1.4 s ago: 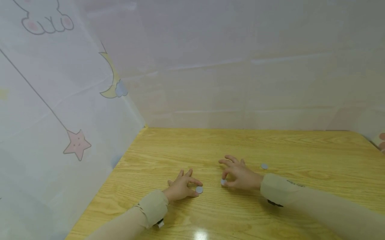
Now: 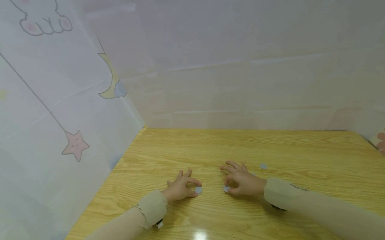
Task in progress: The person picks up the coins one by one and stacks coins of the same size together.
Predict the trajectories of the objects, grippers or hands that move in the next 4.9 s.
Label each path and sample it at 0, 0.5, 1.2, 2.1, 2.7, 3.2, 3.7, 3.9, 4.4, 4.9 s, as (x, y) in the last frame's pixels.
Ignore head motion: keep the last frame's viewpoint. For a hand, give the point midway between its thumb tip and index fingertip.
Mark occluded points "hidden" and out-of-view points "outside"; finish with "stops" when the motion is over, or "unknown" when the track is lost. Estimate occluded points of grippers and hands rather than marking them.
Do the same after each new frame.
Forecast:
small silver coin: (226, 189) (231, 192) (234, 193) stops
left hand: (204, 193) (204, 193) (204, 193) (219, 195) (231, 198) (236, 197) (239, 196) stops
right hand: (232, 192) (236, 196) (238, 197) (241, 196) (243, 196) (244, 194) (248, 193) (251, 192) (256, 186) (262, 178)

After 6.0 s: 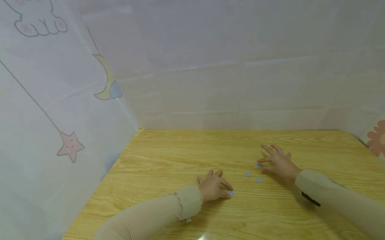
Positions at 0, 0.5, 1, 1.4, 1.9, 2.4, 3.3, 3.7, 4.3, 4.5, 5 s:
small silver coin: (259, 165) (259, 165) (258, 166) (259, 166) (259, 166) (258, 166) (253, 168) (251, 170) (250, 175) (249, 177) (246, 182)
right hand: (263, 168) (263, 167) (261, 167) (262, 168) (262, 168) (262, 168) (258, 170) (256, 173) (255, 177) (253, 180) (251, 185)

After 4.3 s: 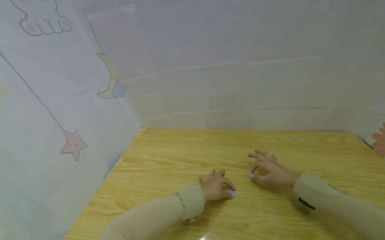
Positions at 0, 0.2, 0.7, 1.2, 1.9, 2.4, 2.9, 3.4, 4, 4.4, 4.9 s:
small silver coin: (252, 175) (251, 177) (249, 182) (247, 185) (242, 189) (237, 193) (235, 194) stops
right hand: (257, 178) (256, 180) (254, 186) (251, 188) (245, 192) (241, 196) (238, 196) (244, 195) (241, 197) stops

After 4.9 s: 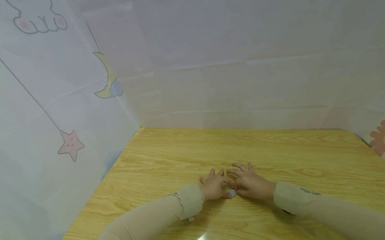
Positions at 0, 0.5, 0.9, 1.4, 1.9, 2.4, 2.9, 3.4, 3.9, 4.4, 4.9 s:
right hand: (240, 196) (245, 192) (251, 185) (255, 182) (255, 179) stops

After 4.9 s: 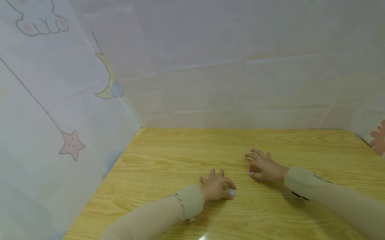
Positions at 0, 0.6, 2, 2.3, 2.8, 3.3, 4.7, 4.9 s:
small silver coin: (251, 174) (253, 176) (258, 183) (259, 184) (261, 187) (263, 191) (264, 196) (265, 197)
right hand: (255, 176) (258, 179) (262, 186) (263, 187) (265, 190) (266, 193) (267, 198) (269, 196)

